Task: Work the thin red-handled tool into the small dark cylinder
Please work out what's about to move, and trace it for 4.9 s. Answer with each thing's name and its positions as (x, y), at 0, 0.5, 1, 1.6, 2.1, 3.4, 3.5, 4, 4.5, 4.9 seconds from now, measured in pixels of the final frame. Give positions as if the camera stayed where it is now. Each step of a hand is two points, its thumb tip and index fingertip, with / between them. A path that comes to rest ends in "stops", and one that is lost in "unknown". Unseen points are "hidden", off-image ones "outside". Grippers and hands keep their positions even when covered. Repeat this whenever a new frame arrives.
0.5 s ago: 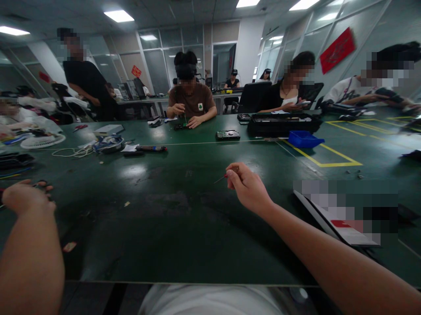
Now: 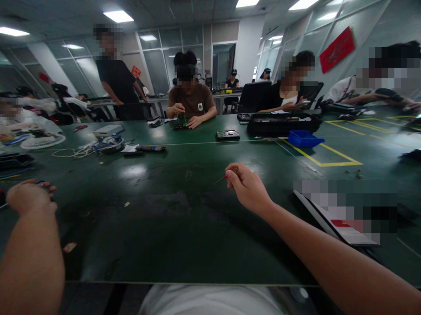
small dark cylinder with silver rim: hidden hidden (171, 171) (201, 179) (203, 181) stops
right hand: (228, 172)/(226, 173) (228, 171)/(226, 173) (231, 169)/(229, 171) (238, 165)/(233, 163) (230, 169)/(227, 169) (241, 158)/(238, 166) (240, 159)/(236, 166) (230, 166)/(230, 172) (230, 170)/(226, 176) (230, 171)/(222, 165)

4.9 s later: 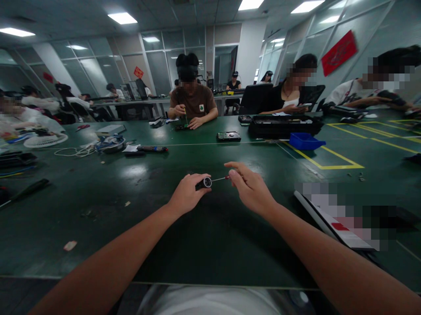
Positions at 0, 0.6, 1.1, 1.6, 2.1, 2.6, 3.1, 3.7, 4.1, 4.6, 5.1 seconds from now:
right hand: (231, 172)/(223, 166) (235, 164)/(232, 170) (234, 165)/(231, 170) (235, 167)/(232, 171) (234, 169)/(231, 172) (230, 173)/(227, 172) (233, 170)/(225, 171) (235, 163)/(233, 170) (237, 163)/(235, 168) (234, 168)/(232, 171) (234, 168)/(233, 172)

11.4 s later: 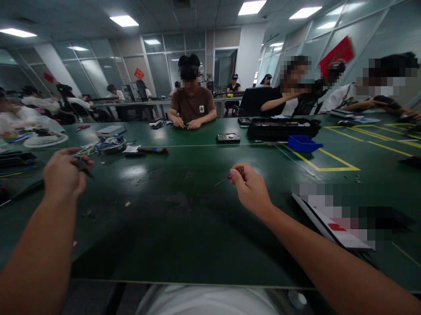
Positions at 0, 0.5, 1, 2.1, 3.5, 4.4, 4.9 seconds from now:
small dark cylinder with silver rim: (82, 165) (193, 167) (202, 183) stops
left hand: (81, 159)/(77, 152) (194, 165)/(196, 155) (207, 191)/(209, 173) (210, 189)/(213, 178) stops
right hand: (232, 170)/(231, 174) (230, 170)/(229, 175) (232, 170)/(231, 176) (228, 174)/(229, 177) (238, 162)/(235, 171) (229, 175)/(226, 176) (232, 173)/(225, 170)

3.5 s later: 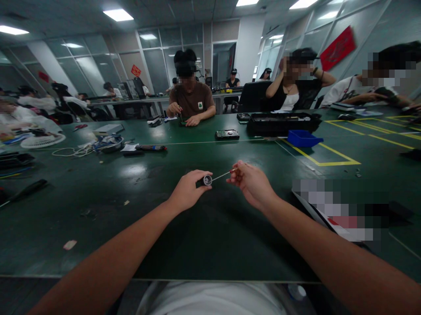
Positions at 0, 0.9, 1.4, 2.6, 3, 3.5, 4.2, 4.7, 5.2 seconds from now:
right hand: (237, 158)/(233, 167) (227, 172)/(224, 172) (231, 169)/(223, 167) (237, 159)/(235, 166) (233, 161)/(230, 167) (229, 171)/(224, 174) (229, 171)/(225, 167) (228, 172)/(227, 170) (236, 159)/(234, 167)

